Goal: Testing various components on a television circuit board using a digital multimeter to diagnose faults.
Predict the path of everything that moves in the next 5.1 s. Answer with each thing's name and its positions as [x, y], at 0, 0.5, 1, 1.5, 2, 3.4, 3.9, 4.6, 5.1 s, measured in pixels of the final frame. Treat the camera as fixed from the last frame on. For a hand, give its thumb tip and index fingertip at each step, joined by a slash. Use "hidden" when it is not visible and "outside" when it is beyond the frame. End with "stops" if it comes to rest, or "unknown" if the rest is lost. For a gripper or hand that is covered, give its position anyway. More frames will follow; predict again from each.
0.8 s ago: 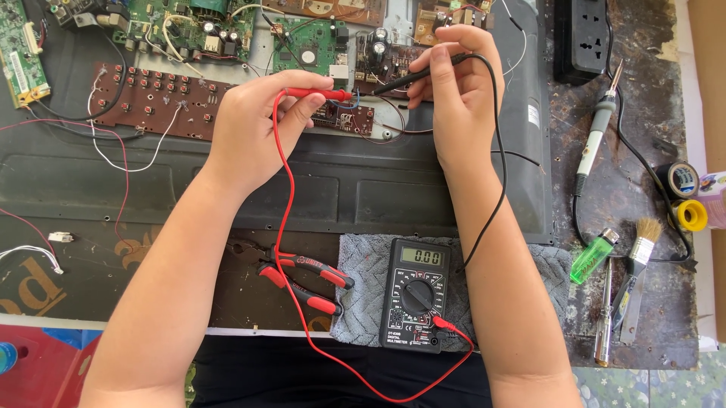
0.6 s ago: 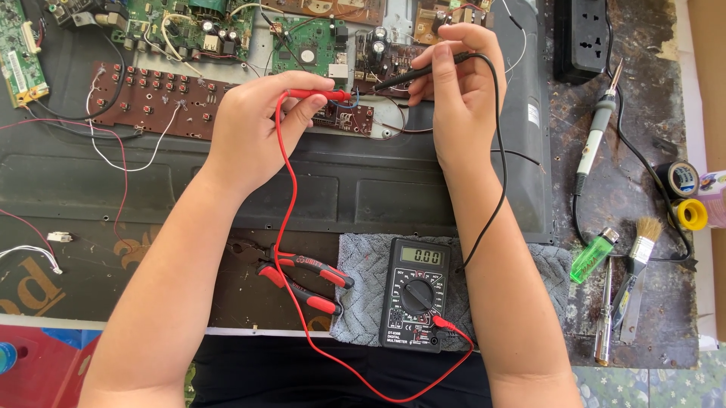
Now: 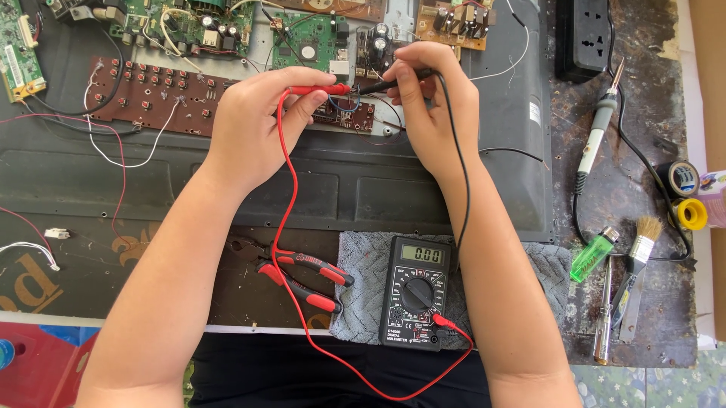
red multimeter probe: [316, 90] [316, 89] [317, 90] [317, 91] [319, 89] [354, 104] [352, 104] [355, 92] [166, 1]
black multimeter probe: [394, 83] [394, 82] [391, 81] [402, 74] [422, 72] [429, 72] [427, 71] [432, 69] [436, 61]
left hand: [323, 93]/[330, 85] [321, 93]/[330, 83] [320, 93]/[327, 88] [319, 94]/[328, 88] [319, 96]/[330, 81] [351, 112]/[366, 102] [352, 113]/[367, 105] [350, 105]/[362, 96] [143, 20]/outside
right hand: [404, 68]/[399, 58] [406, 64]/[401, 58] [404, 64]/[401, 58] [419, 53]/[415, 47] [447, 43]/[438, 37] [453, 43]/[443, 36] [452, 43]/[443, 36] [465, 40]/[452, 33] [472, 37]/[460, 31]

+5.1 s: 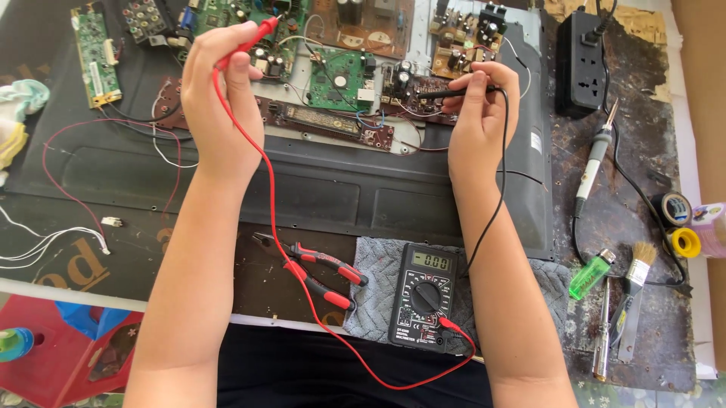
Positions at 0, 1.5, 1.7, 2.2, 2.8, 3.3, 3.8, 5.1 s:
red multimeter probe: [250, 41] [139, 76] [149, 78] [164, 81] [174, 81] [177, 83] [181, 82] [193, 80]
black multimeter probe: [451, 94] [225, 113] [242, 111] [248, 111] [246, 115] [248, 115] [262, 92] [260, 97]
left hand: [233, 54]/[256, 30] [83, 36]/[140, 38] [109, 42]/[160, 50] [128, 49]/[170, 51] [138, 47]/[177, 54] [142, 51]/[185, 54] [140, 45]/[190, 80] [178, 65]/[215, 73]
right hand: [482, 77]/[472, 71] [236, 116]/[220, 111] [262, 114]/[252, 112] [264, 114]/[249, 114] [266, 119]/[251, 124] [262, 119]/[249, 123] [280, 95]/[267, 91] [275, 99]/[260, 100]

